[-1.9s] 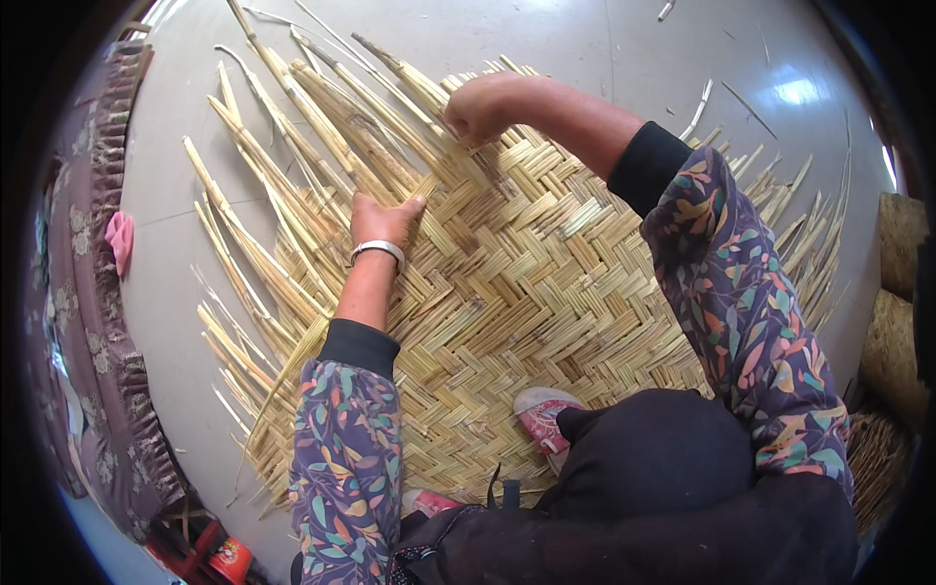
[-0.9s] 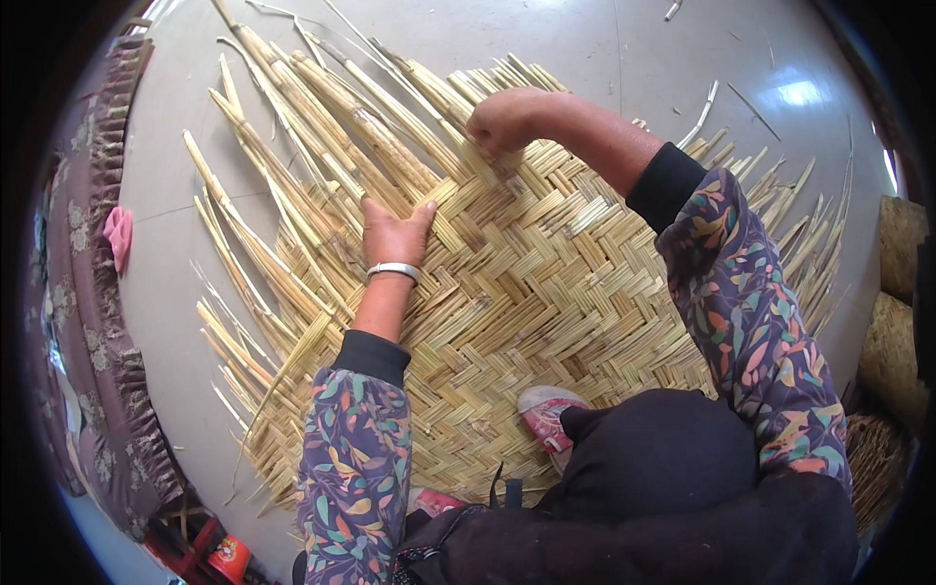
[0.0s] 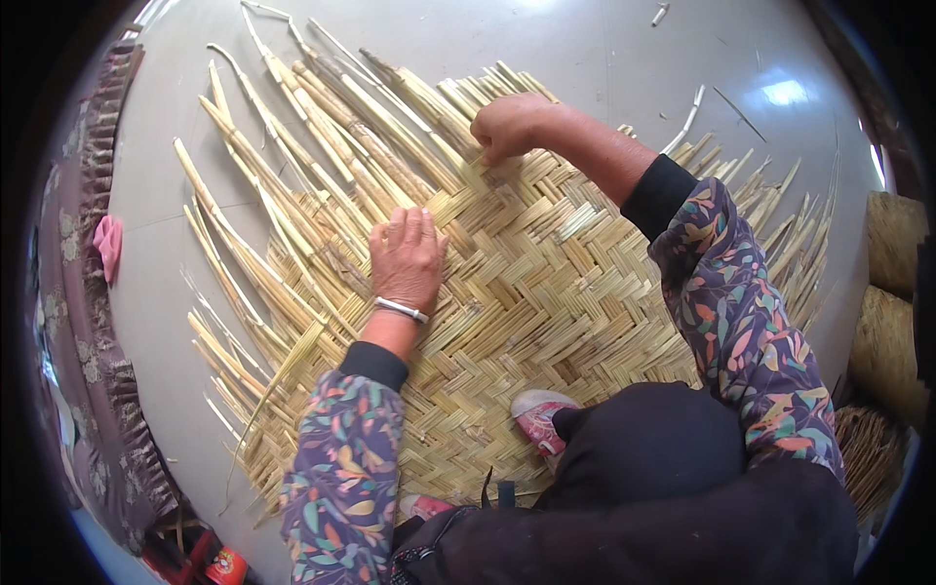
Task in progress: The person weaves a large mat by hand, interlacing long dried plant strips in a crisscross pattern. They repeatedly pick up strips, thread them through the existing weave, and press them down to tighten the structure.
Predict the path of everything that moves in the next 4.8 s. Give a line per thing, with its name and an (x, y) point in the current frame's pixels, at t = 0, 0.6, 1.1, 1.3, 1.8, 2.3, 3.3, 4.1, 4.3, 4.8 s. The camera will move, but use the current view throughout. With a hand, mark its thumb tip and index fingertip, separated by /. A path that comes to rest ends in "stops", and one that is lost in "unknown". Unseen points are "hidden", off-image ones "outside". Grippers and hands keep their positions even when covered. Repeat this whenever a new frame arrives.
wide flat reed strip: (303, 348) (290, 364) (306, 347) (301, 352) (301, 351) (301, 351) (278, 376) (260, 416) (262, 417) (252, 424)
left hand: (441, 238)/(429, 210) (502, 160)/(492, 162) (488, 141)/(475, 150) (478, 139)/(468, 153) (489, 147)/(477, 152) (509, 182)/(486, 158) (275, 358)/(282, 354) (254, 395)/(260, 395) (245, 419)/(253, 419) (226, 453)/(227, 450)
right hand: (492, 159)/(499, 150) (523, 137)/(532, 137) (482, 46)/(487, 84) (475, 48)/(470, 87) (476, 67)/(474, 91) (477, 100)/(490, 107) (402, 301)/(372, 267) (417, 274)/(381, 253) unknown

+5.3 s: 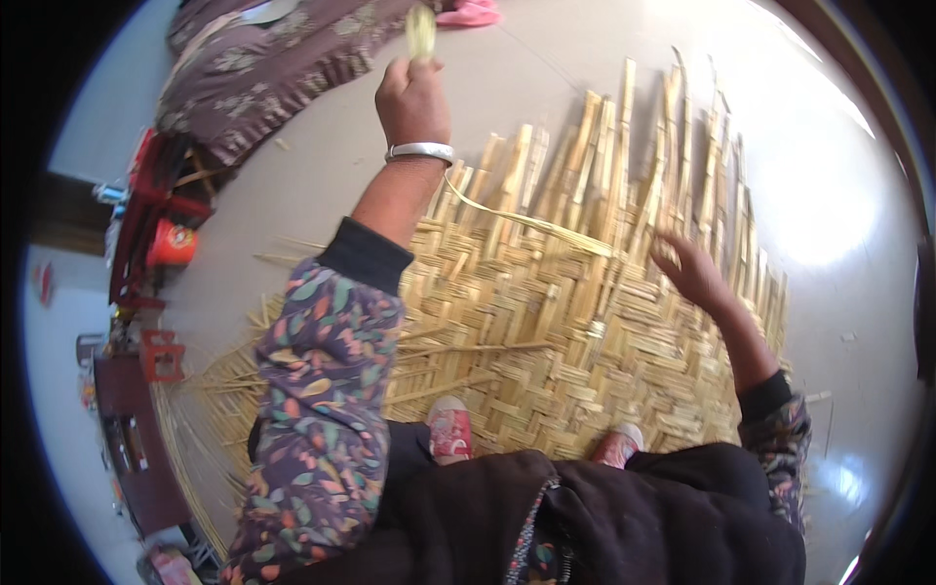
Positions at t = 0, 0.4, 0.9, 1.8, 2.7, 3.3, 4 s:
wide flat reed strip: (453, 187) (528, 221) (526, 191) (510, 223) (480, 211) (593, 163) (605, 163)
thin split reed strip: hidden hidden hidden (476, 250) (532, 272) stops
left hand: (418, 67)/(422, 70) (588, 67)/(588, 82) (535, 43)/(545, 63) (276, 182)/(276, 197) (395, 193)/(388, 200) (572, 210)/(569, 202) (577, 228)/(573, 217)
right hand: (653, 256)/(651, 233) outside/(641, 9) outside (568, 294)/(579, 305) (577, 250)/(581, 249) (589, 243)/(592, 252) (585, 243)/(588, 249)

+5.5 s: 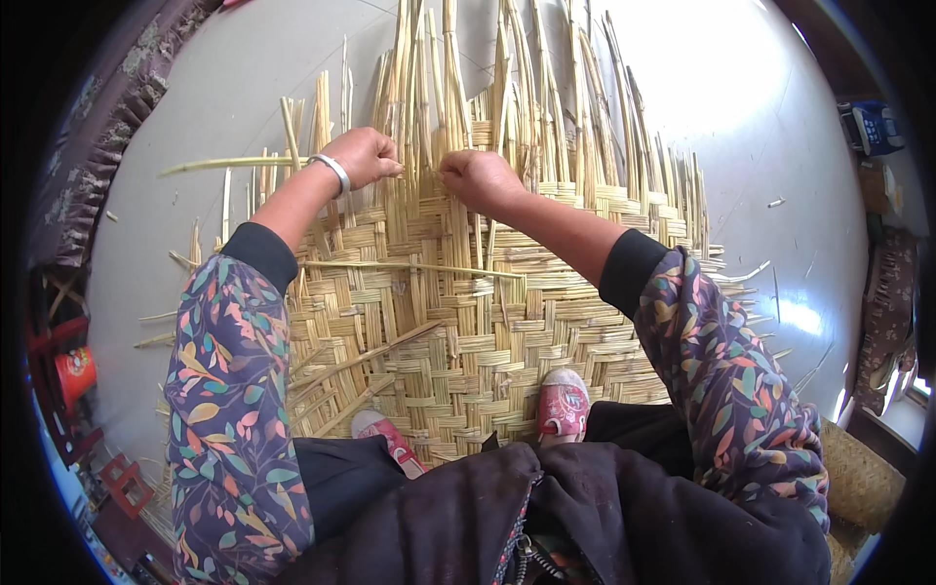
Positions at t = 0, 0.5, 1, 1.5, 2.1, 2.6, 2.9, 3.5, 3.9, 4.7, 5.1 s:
wide flat reed strip: (285, 161) (283, 202) (258, 198) (191, 215) (320, 115) (362, 86) (376, 87) (275, 137) (250, 229) (253, 193) (255, 151)
left hand: (398, 169)/(385, 172) (397, 191)/(387, 191) (346, 195)/(345, 198) (269, 199)/(271, 199) (338, 178)/(337, 175) (370, 161)/(366, 160) (378, 161)/(369, 156) (334, 154)/(335, 140) (299, 208)/(295, 204) (279, 207)/(282, 200) (315, 182)/(311, 183)
right hand: (444, 177)/(448, 177) (469, 200)/(455, 194) (466, 195)/(459, 200) (381, 206)/(390, 197) (388, 189)/(399, 188) (396, 188)/(402, 190) (397, 188)/(403, 190) (387, 199)/(395, 192) (396, 199)/(394, 196) (316, 209)/(325, 209) (317, 202)/(320, 201)

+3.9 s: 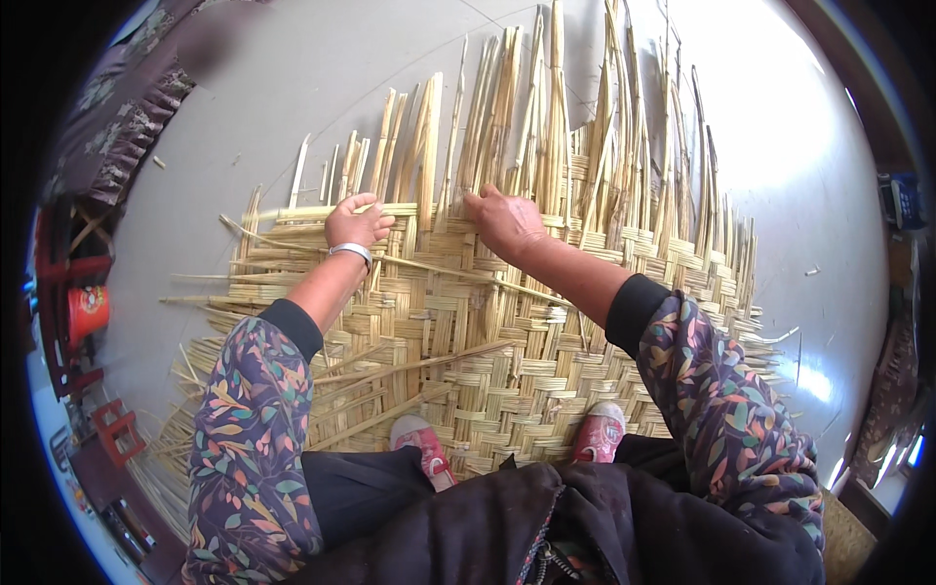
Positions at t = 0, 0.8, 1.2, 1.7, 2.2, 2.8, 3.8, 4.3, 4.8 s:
wide flat reed strip: (329, 212) (347, 176) (362, 133) (360, 133) (407, 133) (326, 172) (326, 211) stops
thin split reed strip: (409, 263) (409, 263) (409, 263) (409, 263) (409, 263) (409, 263) (409, 263) (396, 267) (388, 248)
left hand: (379, 201)/(374, 195) (358, 195)/(363, 188) (398, 177)/(392, 177) (398, 180)/(396, 183) (392, 186)/(391, 183) (370, 184)/(374, 173) (347, 237)/(339, 204) (363, 234)/(355, 200) (335, 345)/(334, 342)
right hand: (482, 214)/(479, 210) (400, 207)/(406, 208) (403, 200)/(406, 200) (401, 204)/(405, 203) (410, 196)/(417, 197) (405, 208)/(409, 206) (427, 258)/(418, 241) (440, 294)/(435, 275) (440, 277)/(447, 276)

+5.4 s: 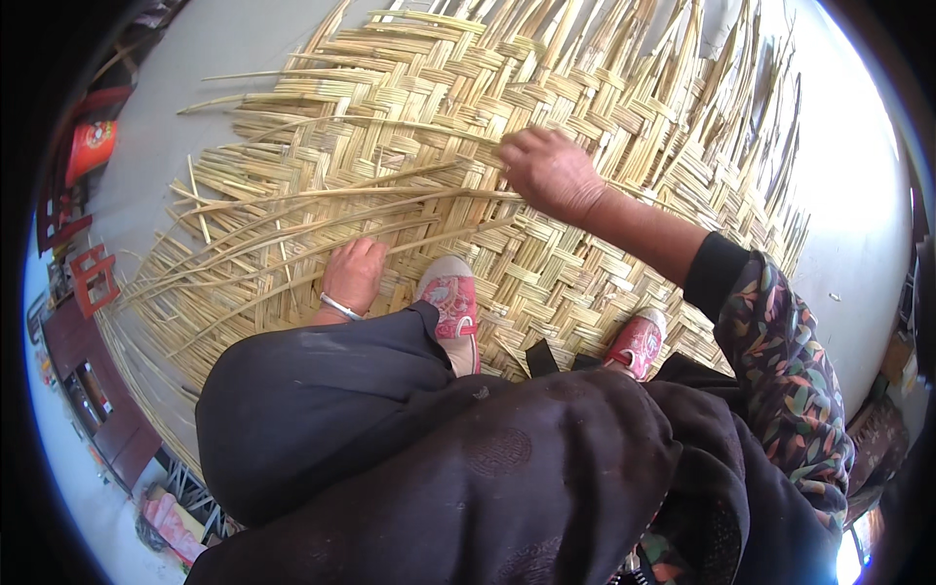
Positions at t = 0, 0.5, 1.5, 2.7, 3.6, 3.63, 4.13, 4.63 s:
thin split reed strip: (453, 132) (453, 132) (453, 132) (453, 132) (453, 132) (453, 132) (453, 132) (501, 149)
long tapered reed: (388, 205) (262, 180) (745, 30) (697, 192) (636, 204) (630, 208) (621, 225) (616, 255)
left hand: (380, 261)/(383, 249) (380, 238)/(373, 226) (585, 10)/outside (705, 220)/(687, 225) (628, 235)/(613, 224) (623, 240)/(608, 229) (580, 222)/(562, 208) (503, 137)/(509, 135)
right hand: (503, 171)/(501, 159) (474, 203)/(479, 196) (831, 63)/(773, 45) (786, 201)/(777, 195) (714, 220)/(702, 214) (711, 223)/(699, 218) (679, 225)/(667, 232) (633, 284)/(609, 298)

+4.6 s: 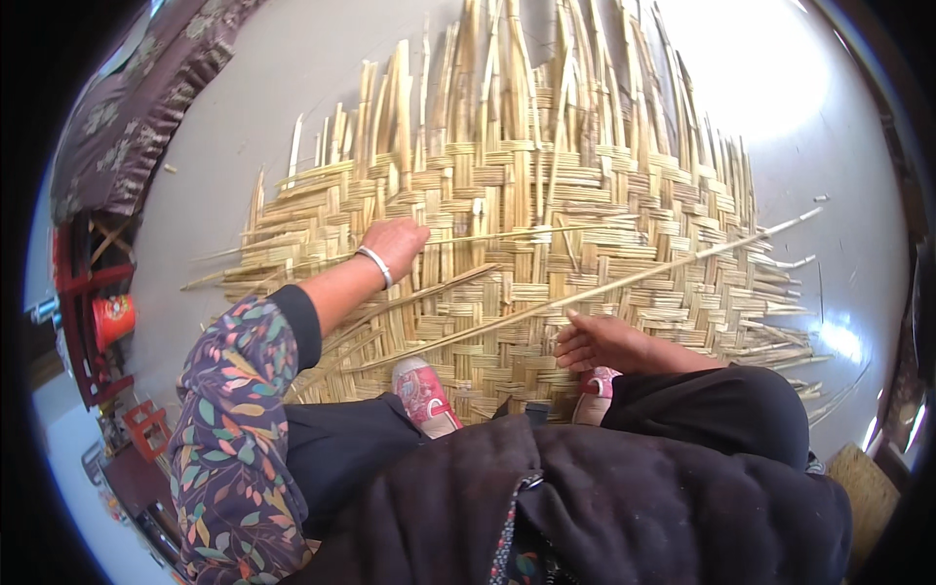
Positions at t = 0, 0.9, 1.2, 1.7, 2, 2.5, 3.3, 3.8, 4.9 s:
thin split reed strip: (446, 240) (536, 155) (563, 158) (609, 179) (578, 203) (573, 190) (573, 190) (678, 215) (678, 215)
long flattened reed: hidden hidden hidden hidden (698, 468) (674, 497) (698, 529) (800, 202) (610, 100)
left hand: (410, 244)/(415, 239) (508, 157)/(511, 161) (514, 161)/(519, 163) (493, 183)/(501, 175) (478, 207)/(480, 195) (466, 193)/(460, 190) (470, 189)/(463, 184) (644, 169)/(635, 170) (465, 118)/(467, 120)
right hand: (573, 315)/(561, 336) (647, 173)/(629, 173) (649, 166)/(635, 168) (652, 232)/(637, 239) (710, 428)/(706, 433) (622, 507)/(629, 517) (681, 529)/(670, 528) (806, 224)/(809, 225) (726, 86)/(734, 80)

